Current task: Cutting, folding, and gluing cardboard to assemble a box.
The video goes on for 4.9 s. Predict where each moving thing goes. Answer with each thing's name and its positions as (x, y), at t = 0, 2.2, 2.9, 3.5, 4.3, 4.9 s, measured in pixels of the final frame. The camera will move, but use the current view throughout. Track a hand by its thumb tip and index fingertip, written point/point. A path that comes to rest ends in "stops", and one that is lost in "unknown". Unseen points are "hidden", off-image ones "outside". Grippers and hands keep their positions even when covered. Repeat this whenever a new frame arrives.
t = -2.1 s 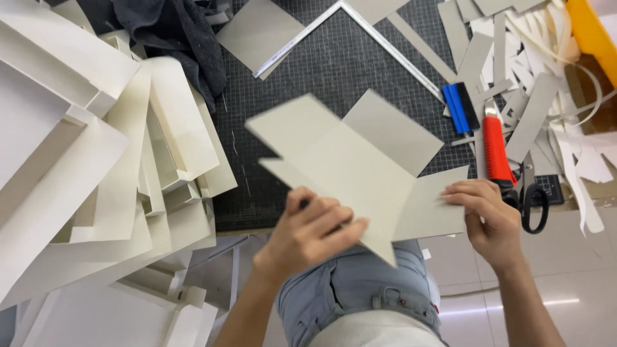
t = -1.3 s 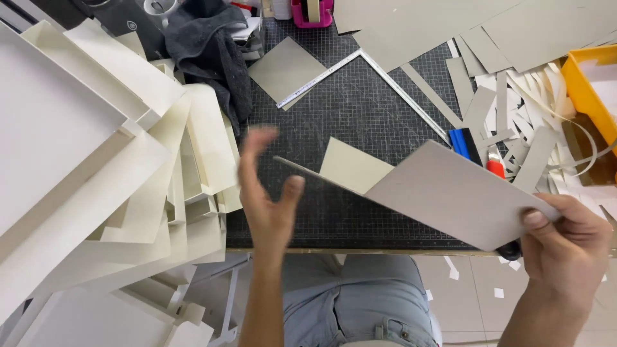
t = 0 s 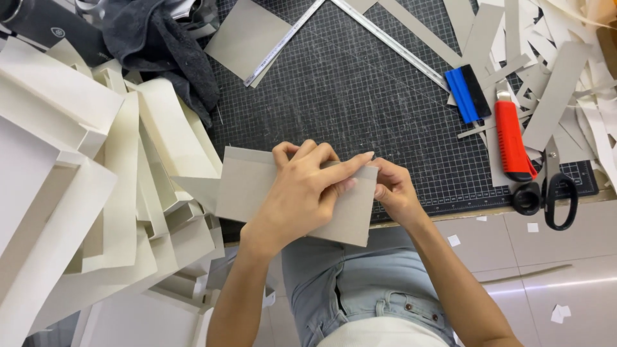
cross-shaped grey cardboard blank: (289, 196) (326, 134) stops
white plastic glue bottle: hidden outside (359, 253) (347, 213) (322, 112) (251, 110)
black bottle cap: hidden outside (393, 257) (568, 134) stops
long-handled glue brush: hidden outside outside outside (570, 221) (414, 248)
left hand: (344, 176)/(371, 159) outside (367, 274)/(394, 250) (364, 235)/(365, 181) (378, 129)/(331, 105) (290, 141)/(302, 161)
right hand: (375, 190)/(359, 180) (419, 132)/(422, 151) (379, 281)/(382, 236) (595, 130)/outside outside (388, 274)/(408, 240)

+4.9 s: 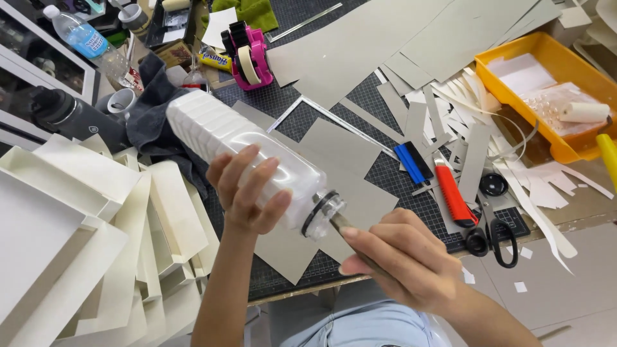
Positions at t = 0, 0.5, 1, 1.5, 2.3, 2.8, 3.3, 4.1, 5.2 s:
white plastic glue bottle: (253, 162) (262, 156) (281, 152) (322, 143) (556, 102) (567, 108) (564, 116) (583, 105) (213, 68)
long-handled glue brush: (362, 246) (369, 211) (363, 168) (431, 142) outside outside outside outside hidden
left hand: (276, 182)/(284, 189) (304, 155)/(298, 172) (312, 139)/(317, 137) (349, 141)/(339, 113) (571, 124)/(559, 73) (596, 120)/(581, 84) (600, 125)/(586, 91) (611, 124)/(589, 78) (222, 54)/(194, 54)
right hand: (343, 260)/(351, 232) (343, 210)/(344, 193) (377, 159)/(366, 157) (480, 133)/(468, 141) outside outside outside outside unknown

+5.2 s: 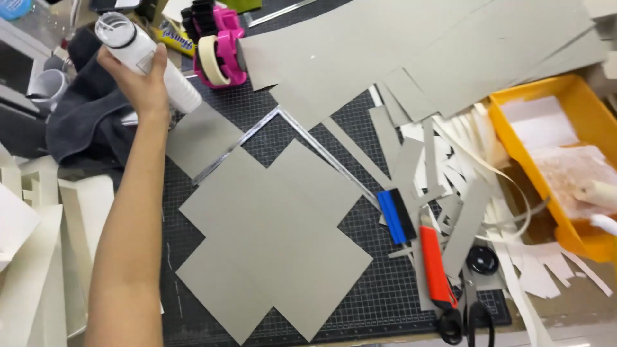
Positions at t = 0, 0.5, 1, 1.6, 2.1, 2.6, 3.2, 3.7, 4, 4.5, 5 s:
white plastic glue bottle: (149, 63) (184, 82) (231, 107) (231, 107) (231, 107) (231, 107) (231, 107) (231, 107) (231, 107) (231, 107) (195, 87)
black bottle cap: (482, 260) (482, 260) (482, 260) (482, 260) (482, 260) (482, 260) (482, 260) (482, 260) (482, 260) (482, 260) (477, 247)
long-handled glue brush: hidden outside outside outside outside outside outside outside (616, 231) (585, 228) (585, 228)

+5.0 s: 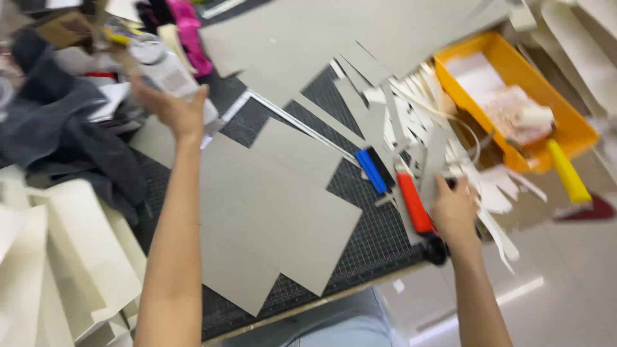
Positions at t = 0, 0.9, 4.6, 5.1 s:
white plastic glue bottle: (174, 82) (265, 274) (107, 66) (107, 66)
black bottle cap: (450, 183) (286, 280) (58, 25) (58, 25)
left hand: (207, 85)/(134, 77) (268, 306)/(268, 245) unknown
right hand: (446, 205)/(438, 175) (301, 300)/(269, 271) unknown

